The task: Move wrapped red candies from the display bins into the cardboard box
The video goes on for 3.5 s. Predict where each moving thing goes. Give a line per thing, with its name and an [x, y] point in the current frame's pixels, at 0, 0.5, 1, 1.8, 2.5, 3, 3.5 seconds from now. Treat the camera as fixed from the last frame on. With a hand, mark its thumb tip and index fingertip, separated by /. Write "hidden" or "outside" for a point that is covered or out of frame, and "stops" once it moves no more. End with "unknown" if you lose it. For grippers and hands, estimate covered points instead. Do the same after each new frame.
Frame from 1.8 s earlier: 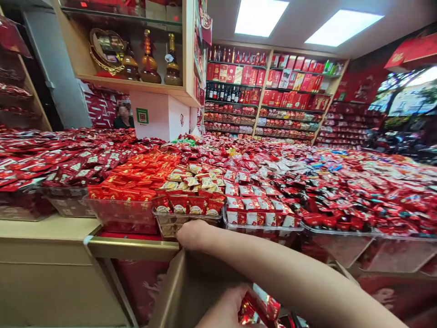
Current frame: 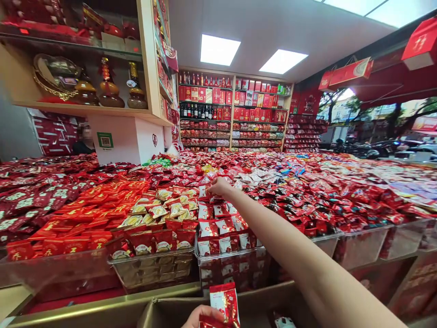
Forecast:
red and white candy packet: hidden hidden [226, 292] [245, 228] hidden hidden hidden
right hand: [208, 190]/[211, 187] [207, 193]/[208, 194] [234, 302]/[234, 311] [251, 232]/[250, 237] [224, 193]/[224, 189] [225, 305]/[231, 302] outside

